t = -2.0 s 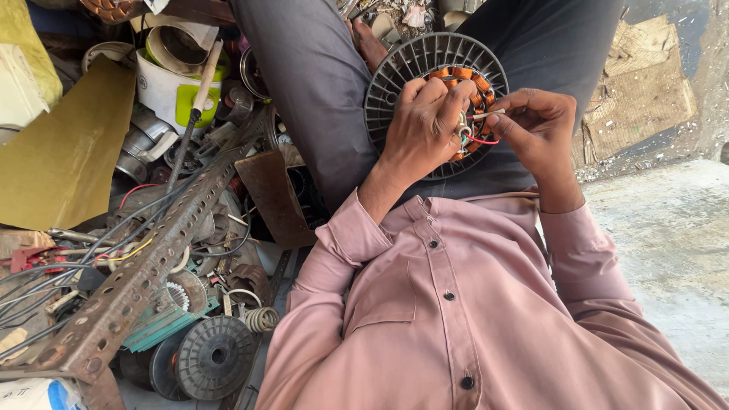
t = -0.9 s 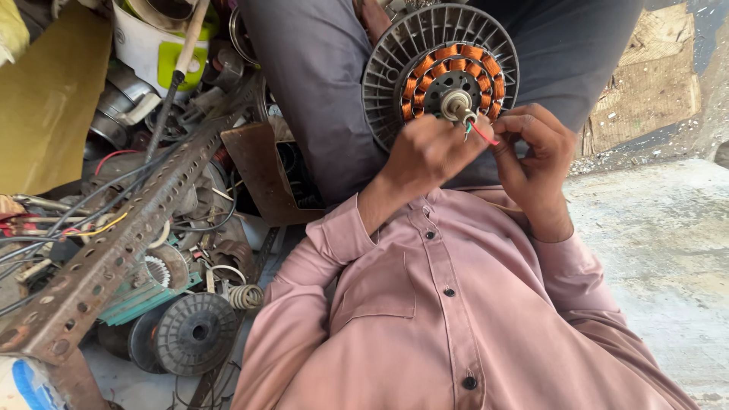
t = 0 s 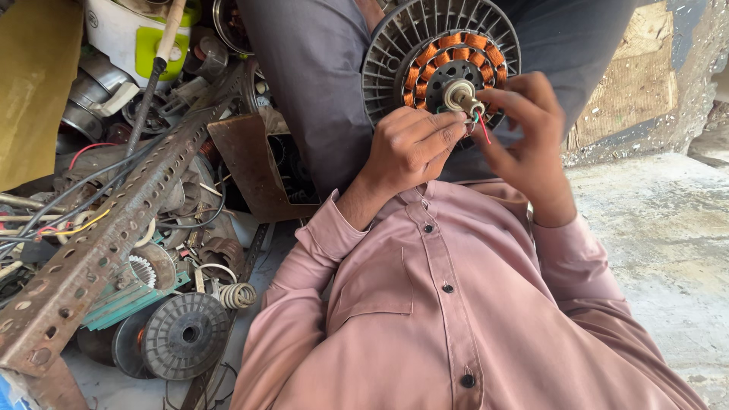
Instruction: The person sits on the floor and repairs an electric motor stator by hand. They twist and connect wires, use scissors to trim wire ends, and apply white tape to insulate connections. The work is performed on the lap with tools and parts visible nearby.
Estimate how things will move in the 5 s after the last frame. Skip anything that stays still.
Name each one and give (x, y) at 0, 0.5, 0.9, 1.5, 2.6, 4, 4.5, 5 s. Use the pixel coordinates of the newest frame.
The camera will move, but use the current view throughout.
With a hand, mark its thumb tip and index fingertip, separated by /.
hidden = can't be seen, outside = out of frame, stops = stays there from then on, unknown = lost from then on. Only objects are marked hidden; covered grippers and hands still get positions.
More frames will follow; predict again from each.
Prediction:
copper-wound motor stator on black ribbed disc: (454, 82) (443, 81) (438, 82) (431, 83) (430, 87) (434, 87) stops
left hand: (459, 134)/(464, 124) (465, 128)/(468, 121) (458, 124)/(454, 127) (455, 121)/(454, 115) (444, 129)/(456, 114) (452, 127)/(454, 128) stops
right hand: (474, 130)/(482, 98) (495, 119)/(494, 114) (482, 118)/(481, 122) (479, 119)/(474, 118) (481, 121)/(473, 112) (476, 122)/(481, 118) (478, 119)/(480, 128) (479, 121)/(478, 132)

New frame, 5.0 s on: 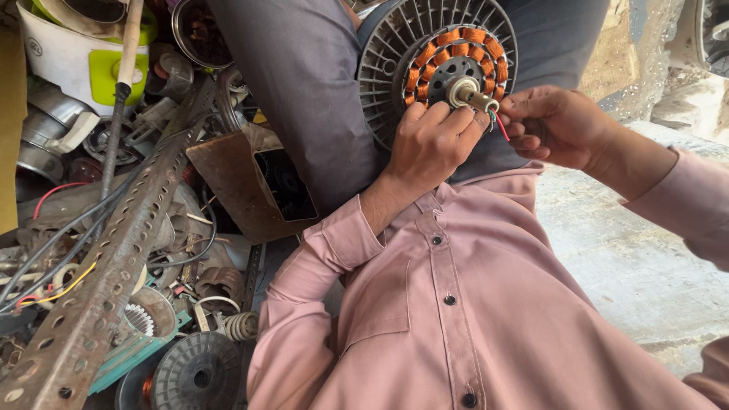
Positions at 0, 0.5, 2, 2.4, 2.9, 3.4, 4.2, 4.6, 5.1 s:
copper-wound motor stator on black ribbed disc: (456, 77) (460, 77) (469, 72) (468, 68) (473, 69) (472, 63) (469, 65) stops
thin white insulating sleeve: hidden hidden (488, 100) (493, 97) (490, 96) (504, 86) (496, 90) stops
left hand: (478, 121)/(483, 114) (482, 119)/(483, 117) (489, 112)/(494, 105) (487, 110)/(495, 101) (491, 108)/(501, 95) (492, 102)/(497, 90) (480, 103)/(504, 86) (479, 103)/(500, 85) (488, 100)/(494, 84)
right hand: (503, 110)/(501, 122) (502, 113)/(504, 127) (503, 110)/(504, 121) (517, 113)/(514, 111) (505, 99)/(500, 116) (520, 97)/(523, 95) (507, 104)/(508, 105) (505, 99)/(507, 92) (502, 89)/(506, 85)

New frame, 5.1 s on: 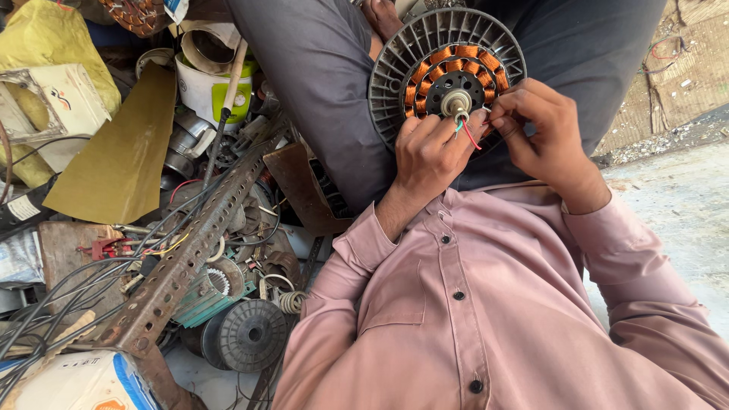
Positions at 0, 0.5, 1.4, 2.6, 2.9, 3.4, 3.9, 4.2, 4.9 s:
copper-wound motor stator on black ribbed disc: (454, 92) (457, 93) (454, 93) (453, 102) (458, 103) (456, 97) (454, 95) (452, 97) (443, 102)
left hand: (481, 126)/(482, 112) (478, 127)/(478, 119) (471, 127)/(479, 110) (484, 134)/(481, 122) (478, 139)/(481, 127) (474, 133)/(484, 115) (473, 137)/(483, 125) (477, 140)/(483, 128) (474, 140)/(484, 122)
right hand: (498, 115)/(498, 111) (502, 118)/(502, 113) (498, 111)/(504, 105) (492, 114)/(494, 110) (483, 137)/(503, 129) (484, 128)/(500, 123) (498, 123)/(508, 124) (492, 126)/(503, 123) (479, 127)/(486, 118)

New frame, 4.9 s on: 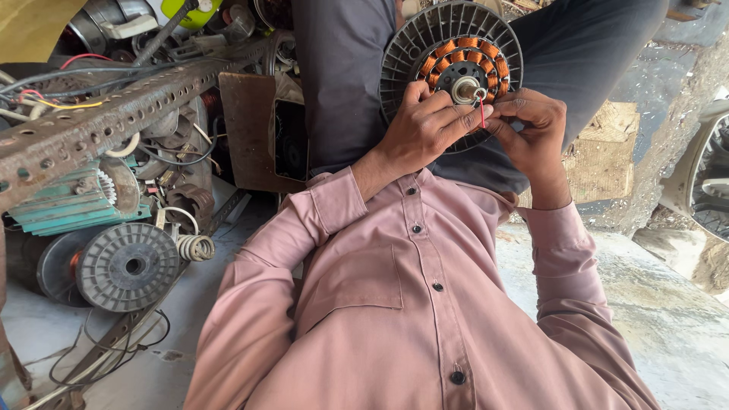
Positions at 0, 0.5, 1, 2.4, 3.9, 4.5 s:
left hand: (473, 125)/(494, 108) (468, 122)/(478, 111) (472, 123)/(493, 105) (484, 123)/(488, 113) (484, 118)/(479, 113) (480, 118)/(481, 111)
right hand: (479, 117)/(488, 111) (486, 117)/(491, 109) (489, 113)/(491, 112) (495, 111)/(497, 108) stops

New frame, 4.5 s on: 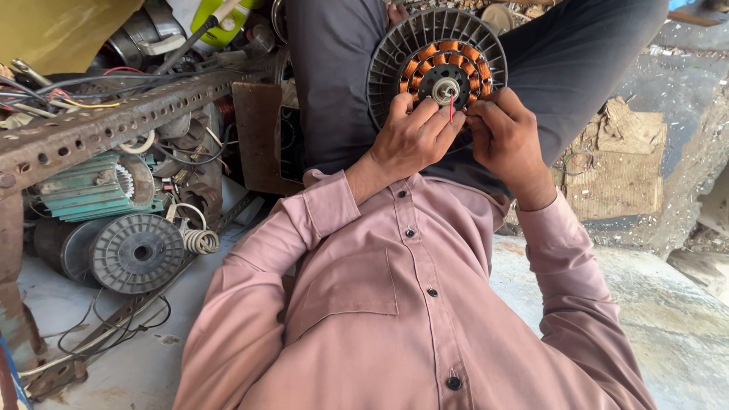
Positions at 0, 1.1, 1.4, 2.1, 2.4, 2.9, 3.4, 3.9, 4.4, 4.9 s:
copper-wound motor stator on black ribbed disc: (445, 83) (438, 84) (435, 81) (435, 75) (436, 74) stops
left hand: (455, 120)/(456, 113) (430, 114)/(429, 108) (426, 117)/(435, 108) (427, 117)/(439, 103) (430, 114)/(437, 102) (428, 115)/(439, 104) (427, 115)/(438, 106) (427, 113)/(436, 103) (433, 116)/(436, 98) (424, 102)/(432, 81)
right hand: (472, 114)/(471, 110) (436, 124)/(445, 116) (430, 130)/(437, 122) (442, 117)/(448, 103) (441, 114)/(447, 102) (448, 116)/(452, 104) (447, 119)/(449, 103) (446, 116)/(451, 108) (443, 113)/(449, 90) (431, 116)/(444, 103)

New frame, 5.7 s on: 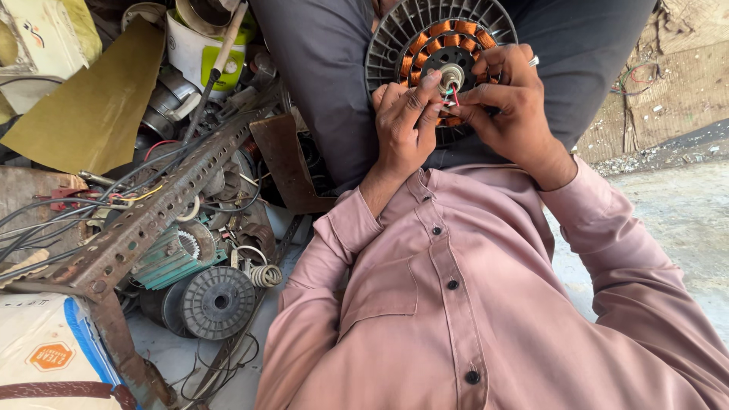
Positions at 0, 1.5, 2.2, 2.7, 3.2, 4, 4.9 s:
copper-wound motor stator on black ribbed disc: (449, 69) (431, 76) (448, 83) (456, 94) (460, 87) (469, 72) (465, 73)
thin white insulating sleeve: (449, 104) (451, 109) (455, 117) (458, 122) (465, 120) (467, 105) (470, 107)
left hand: (440, 102)/(435, 71) (440, 111)/(435, 88) (465, 100)/(472, 89) (467, 102)/(459, 94) (461, 112)/(459, 82) (473, 85)/(475, 77) (468, 82)/(472, 81)
right hand: (453, 110)/(461, 99) (457, 111)/(462, 103) (470, 116)/(476, 100) (469, 111)/(477, 103) (476, 119)/(483, 108) (474, 113)/(480, 100) (465, 112)/(474, 98)

